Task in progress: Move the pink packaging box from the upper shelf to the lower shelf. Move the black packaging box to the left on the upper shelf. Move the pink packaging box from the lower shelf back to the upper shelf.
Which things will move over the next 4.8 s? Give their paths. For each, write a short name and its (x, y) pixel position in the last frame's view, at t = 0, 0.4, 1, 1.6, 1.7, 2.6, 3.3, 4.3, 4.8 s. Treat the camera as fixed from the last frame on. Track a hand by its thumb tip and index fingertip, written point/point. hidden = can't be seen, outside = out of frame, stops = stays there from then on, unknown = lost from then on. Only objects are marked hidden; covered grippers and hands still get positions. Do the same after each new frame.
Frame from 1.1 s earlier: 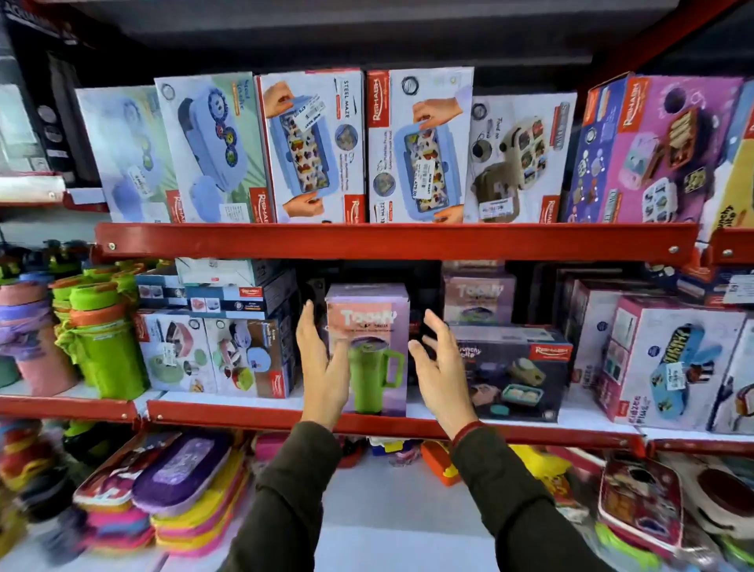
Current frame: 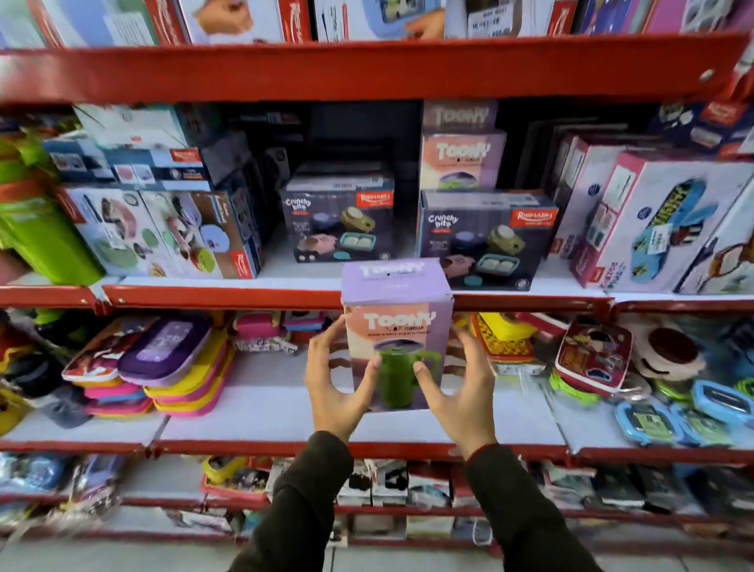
pink and purple Toony tumbler box: (397, 337) (399, 385) (403, 384) (403, 384) (403, 384) (403, 384) (403, 384) (428, 376) (450, 341)
black Crunchy Bite lunchbox box: (485, 241) (485, 241) (485, 241) (476, 234) (464, 231) (339, 242) (333, 247) stops
left hand: (375, 355)/(344, 319) (383, 408)/(366, 382) (356, 353)/(353, 324) (419, 256)/(399, 226) (402, 252)/(383, 225) (292, 269)/(273, 246) (312, 332)/(309, 304) (387, 365)/(381, 346) (403, 325)/(395, 305)
right hand: (419, 367)/(444, 331) (415, 411)/(431, 383) (484, 352)/(499, 314) (511, 261)/(540, 235) (509, 254)/(537, 226) (383, 270)/(406, 250) (443, 309)/(438, 301) (452, 385)/(475, 349) (482, 343)/(505, 304)

